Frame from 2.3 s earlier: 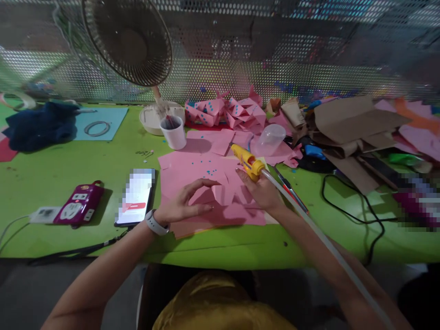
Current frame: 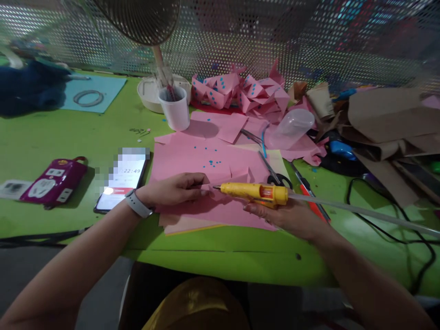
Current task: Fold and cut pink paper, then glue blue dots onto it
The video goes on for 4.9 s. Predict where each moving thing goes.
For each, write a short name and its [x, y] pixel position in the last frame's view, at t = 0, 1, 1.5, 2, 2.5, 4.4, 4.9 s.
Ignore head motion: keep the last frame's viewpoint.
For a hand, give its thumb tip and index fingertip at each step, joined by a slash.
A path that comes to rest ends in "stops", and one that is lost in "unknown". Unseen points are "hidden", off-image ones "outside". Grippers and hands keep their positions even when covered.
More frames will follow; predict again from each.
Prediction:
yellow hot glue gun: [254, 192] [260, 191] [256, 195] [257, 196] [256, 197] hidden [372, 190]
folded pink paper strip: [223, 190] [222, 188] [222, 187] [221, 187] [221, 186] [224, 177] [224, 178]
left hand: [211, 193]/[204, 197] [216, 187]/[207, 194] [215, 185]/[207, 195] [213, 183]/[206, 192] [211, 183]/[206, 190] [204, 181]/[198, 187] [205, 182]/[198, 184]
right hand: [244, 206]/[237, 199] [242, 204]/[243, 200] [240, 206]/[245, 203] [241, 207]/[247, 205] [241, 209]/[246, 204] [391, 161]/[334, 149] [345, 201]/[365, 178]

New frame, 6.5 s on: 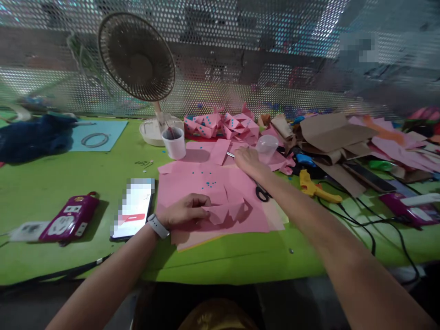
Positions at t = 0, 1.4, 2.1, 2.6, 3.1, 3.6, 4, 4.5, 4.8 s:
curved metal tweezers: [233, 156] [244, 171] [248, 156] [239, 165] [229, 167] [242, 168] [238, 170] stops
right hand: [238, 157]/[235, 156] [238, 162]/[236, 174] [248, 167]/[232, 148] [228, 157]/[222, 165] [220, 166]/[219, 165] [224, 161]/[222, 163] [227, 163]/[224, 168] [229, 168]/[226, 171] [227, 168]/[225, 170]

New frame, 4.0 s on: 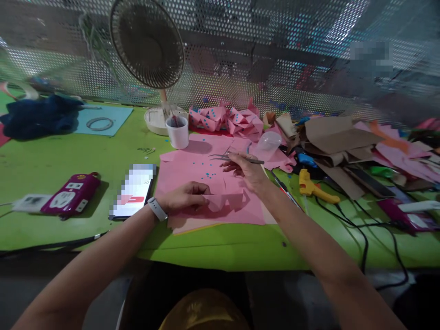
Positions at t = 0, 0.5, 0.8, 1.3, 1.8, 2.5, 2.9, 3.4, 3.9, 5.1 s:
curved metal tweezers: [238, 159] [238, 164] [238, 164] [233, 167] [233, 167] [234, 167] [233, 167] [233, 169] [233, 170] [241, 164]
right hand: [228, 153]/[225, 158] [230, 159]/[226, 163] [228, 159]/[226, 161] [223, 166]/[222, 163] [221, 166]/[221, 163] [221, 166]/[221, 164] [222, 165]/[222, 163] [221, 167]/[220, 165] [219, 169]/[218, 167] [228, 160]/[226, 160]

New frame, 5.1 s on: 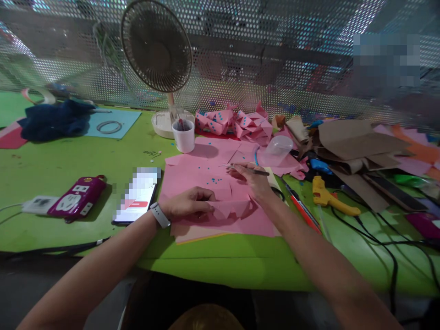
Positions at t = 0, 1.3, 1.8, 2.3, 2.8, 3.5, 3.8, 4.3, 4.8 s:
curved metal tweezers: [249, 170] [251, 201] [251, 201] [252, 201] [253, 202] [253, 203] [253, 203] [256, 201] [252, 211]
left hand: [217, 211]/[210, 211] [220, 206]/[220, 211] [220, 207]/[221, 211] [219, 204]/[220, 209] [219, 204]/[219, 210] [219, 206]/[219, 211] [220, 203]/[219, 211] [221, 203]/[218, 211] [223, 211]/[220, 217]
right hand: [236, 165]/[233, 166] [244, 198]/[242, 196] [244, 198]/[243, 195] [244, 198]/[243, 196] [244, 198]/[242, 196] [243, 199]/[242, 196] [243, 200]/[241, 196] [249, 195]/[245, 196] [233, 209]/[226, 199]

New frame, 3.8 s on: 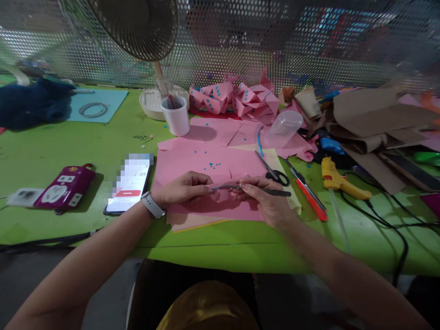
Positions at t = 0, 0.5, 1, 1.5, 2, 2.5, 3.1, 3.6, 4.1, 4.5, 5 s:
yellow hot glue gun: [335, 179] [335, 179] [335, 179] [335, 179] [335, 179] [335, 179] [332, 167] [336, 176] [294, 178] [243, 181] [242, 178]
folded pink paper strip: [228, 192] [228, 193] [226, 195] [222, 196] [229, 180] [231, 169] [223, 160] stops
curved metal tweezers: [254, 190] [257, 187] [252, 198] [246, 198] [264, 189] [277, 174] [247, 167] stops
small blue dot: [214, 190] [214, 189] hidden hidden hidden [214, 168] [203, 154] [201, 154] [203, 154] [206, 157] [207, 158]
left hand: [217, 191]/[216, 198] [217, 190]/[215, 199] [219, 199]/[218, 205] [221, 202]/[218, 206] [211, 173]/[215, 179] [211, 173]/[206, 177] [201, 158]/[201, 162] [200, 158]/[199, 162] [201, 159]/[200, 164] [205, 159]/[205, 165] [206, 160]/[206, 166]
right hand: [242, 186]/[240, 182] [249, 181]/[245, 182] [231, 196]/[223, 186] [230, 200]/[221, 198] [243, 181]/[238, 179] [261, 169]/[254, 158] [323, 183]/[313, 162] [346, 190]/[345, 174] unknown

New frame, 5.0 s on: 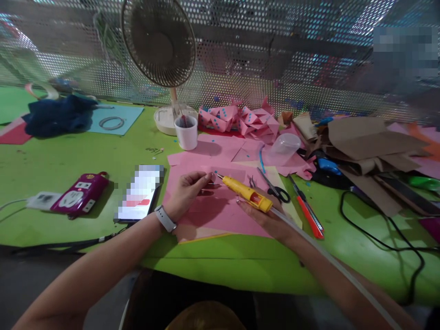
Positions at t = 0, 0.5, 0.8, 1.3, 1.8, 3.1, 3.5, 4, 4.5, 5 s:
yellow hot glue gun: [247, 193] [246, 194] [246, 194] [245, 194] [243, 199] [401, 165] [350, 198] [332, 192] [339, 200] [339, 200]
folded pink paper strip: [229, 176] [229, 176] [229, 176] [229, 176] [230, 177] [226, 175] [228, 172] [225, 171] [220, 170] [219, 164]
small blue dot: [216, 172] [216, 173] [216, 173] [216, 173] [216, 174] [212, 169] [210, 165] [206, 163] hidden hidden
left hand: [215, 175]/[213, 180] [214, 175]/[215, 180] [214, 176]/[215, 180] [215, 175]/[215, 180] [216, 176]/[216, 181] [210, 173]/[209, 177] [210, 170]/[208, 172] [206, 168]/[204, 170] [202, 165]/[199, 166] [200, 164]/[198, 165]
right hand: [238, 204]/[239, 197] [239, 203]/[238, 197] [239, 203]/[239, 199] [240, 204]/[240, 199] [242, 206]/[239, 197] [351, 179]/[341, 172] [345, 210]/[347, 196] [339, 205]/[340, 193] [256, 198]/[263, 193] [285, 193]/[281, 207]

